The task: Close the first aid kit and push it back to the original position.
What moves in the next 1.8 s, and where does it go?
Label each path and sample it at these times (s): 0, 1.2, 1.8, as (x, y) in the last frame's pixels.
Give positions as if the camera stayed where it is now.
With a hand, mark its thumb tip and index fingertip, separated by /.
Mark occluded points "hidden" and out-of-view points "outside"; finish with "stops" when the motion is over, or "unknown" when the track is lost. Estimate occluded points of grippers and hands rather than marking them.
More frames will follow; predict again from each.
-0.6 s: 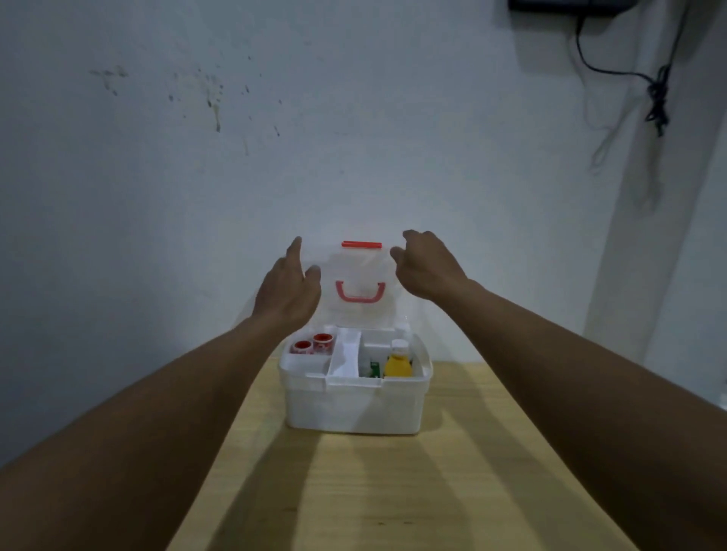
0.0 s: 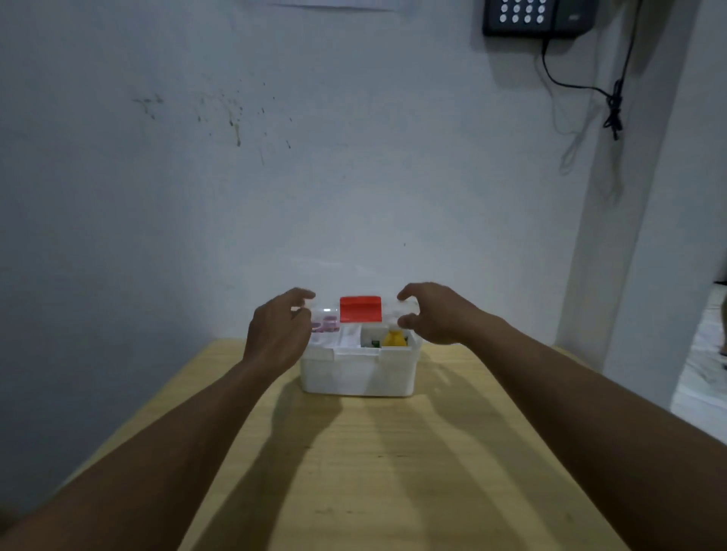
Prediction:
left hand: (300, 308)/(315, 297) (353, 359)/(324, 311) (349, 361)/(326, 309)
right hand: (401, 315)/(400, 293) (362, 358)/(394, 309) (409, 361)/(418, 309)

